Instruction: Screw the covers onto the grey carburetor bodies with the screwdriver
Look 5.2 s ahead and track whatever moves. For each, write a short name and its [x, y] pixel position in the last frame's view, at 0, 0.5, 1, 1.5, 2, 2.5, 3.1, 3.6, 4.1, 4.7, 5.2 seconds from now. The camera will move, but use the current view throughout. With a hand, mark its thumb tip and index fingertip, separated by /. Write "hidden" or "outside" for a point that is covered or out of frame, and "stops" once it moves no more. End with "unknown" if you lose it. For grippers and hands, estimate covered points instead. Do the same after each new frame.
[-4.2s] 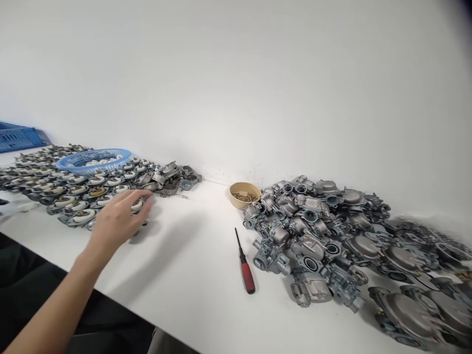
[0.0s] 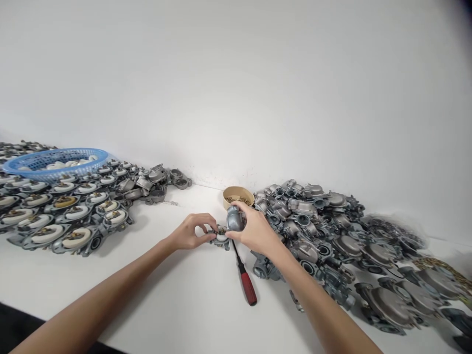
grey carburetor body with white float: [221, 236] [221, 239] [223, 239] [224, 239] [224, 241] [224, 245] stops
grey metal carburetor cover: [235, 219] [226, 225] [219, 229] [219, 231] [219, 231] [221, 234] [222, 235] stops
small brass screw: hidden hidden hidden hidden hidden hidden [227, 194] [221, 230] [231, 220] [235, 225] [233, 230]
left hand: [216, 236]/[218, 233] [217, 235]/[218, 224] [215, 241]/[215, 219] [216, 245]/[222, 217] [216, 244]/[225, 214] [217, 247]/[227, 217] [214, 221]/[218, 209] [222, 239]/[222, 230] [220, 238]/[220, 230] [218, 244]/[218, 241] [218, 243]/[217, 240]
right hand: [228, 232]/[231, 203] [220, 239]/[222, 208] [214, 240]/[217, 212] [230, 201]/[234, 193] unknown

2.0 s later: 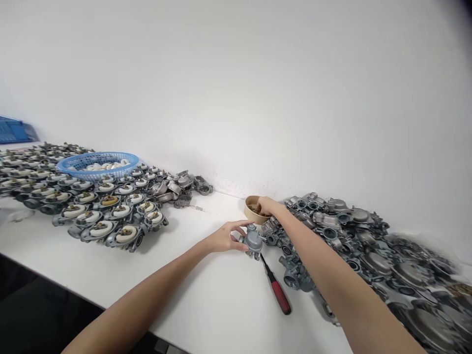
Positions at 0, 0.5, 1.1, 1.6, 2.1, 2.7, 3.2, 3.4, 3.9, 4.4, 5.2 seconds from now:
small brass screw: hidden hidden [255, 204] [260, 237] [267, 229] [265, 234] [263, 239] [263, 240] [265, 247] [265, 247] hidden
small brass screw: hidden hidden hidden hidden [256, 245] [251, 250] [250, 248] [249, 247] [246, 240] [246, 239] hidden
left hand: [249, 251]/[254, 223] [250, 254]/[257, 225] [248, 229]/[249, 218] [261, 246]/[256, 238] [257, 246]/[254, 238] [252, 251]/[251, 249] [252, 250]/[250, 248] [252, 248]/[249, 247] [248, 241]/[247, 242] [246, 240]/[247, 240] [262, 257]/[258, 231]

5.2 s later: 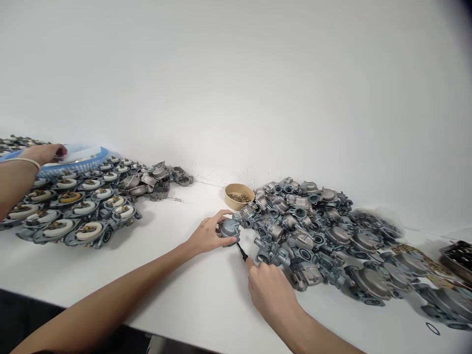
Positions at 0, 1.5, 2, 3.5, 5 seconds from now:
grey carburetor body with white float: [229, 234] [235, 250] stops
grey metal carburetor cover: [229, 226] [235, 244] stops
left hand: [235, 239]/[233, 215] [237, 259]/[250, 237] [237, 259]/[247, 238] [234, 264]/[246, 235] [235, 265]/[245, 237]

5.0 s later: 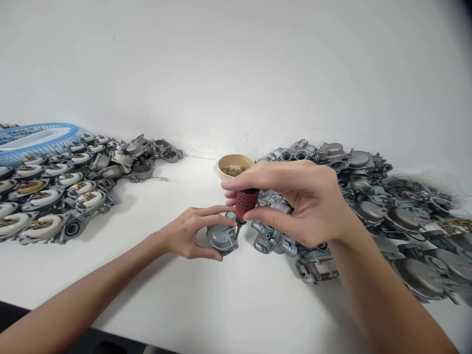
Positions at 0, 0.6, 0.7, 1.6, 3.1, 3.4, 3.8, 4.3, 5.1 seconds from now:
red-handled screwdriver: [244, 206] [248, 203] [248, 204] [245, 203] [262, 188] [256, 192] [253, 194] [253, 203] [245, 203]
left hand: [221, 261]/[235, 225] [222, 260]/[236, 223] [222, 260]/[235, 225] [222, 261]/[235, 225] [213, 278]/[230, 224] [218, 275]/[232, 228] [218, 273]/[234, 228] [212, 253]/[234, 229] [224, 262]/[235, 228]
right hand: [247, 208]/[226, 192] [242, 215]/[228, 189] [247, 208]/[227, 182] [247, 207]/[228, 193] [256, 204]/[251, 161] [250, 206]/[242, 172] [250, 201]/[238, 175] [254, 209]/[237, 190] [244, 208]/[229, 189]

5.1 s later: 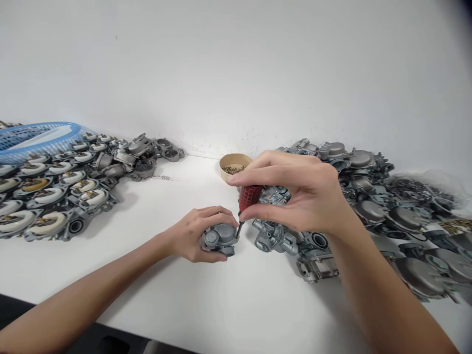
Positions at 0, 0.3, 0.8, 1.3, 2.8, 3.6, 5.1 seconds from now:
grey carburetor body with white float: [221, 247] [222, 247] [221, 247] [222, 247] [222, 246] [222, 247] [217, 227]
grey metal carburetor cover: [220, 234] [220, 235] [220, 234] [220, 234] [220, 234] [220, 234] [220, 218]
red-handled screwdriver: [248, 201] [249, 203] [249, 203] [247, 201] [247, 202] [247, 202] [214, 257]
left hand: [226, 260]/[237, 226] [226, 258]/[238, 226] [226, 258]/[237, 226] [225, 259]/[237, 226] [225, 258]/[237, 227] [226, 259]/[238, 227] [226, 237]/[231, 204]
right hand: [247, 206]/[232, 187] [250, 213]/[236, 195] [247, 214]/[231, 191] [250, 206]/[233, 191] [247, 208]/[234, 191] [247, 206]/[235, 192] [235, 254]/[184, 279]

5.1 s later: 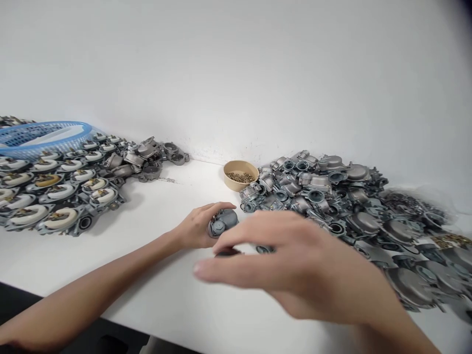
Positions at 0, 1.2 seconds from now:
grey metal carburetor cover: [224, 221] [224, 211]
red-handled screwdriver: [227, 253] [218, 256]
left hand: [229, 240]/[235, 209] [222, 226]/[227, 200]
right hand: [244, 251]/[203, 269] [229, 267]/[206, 260]

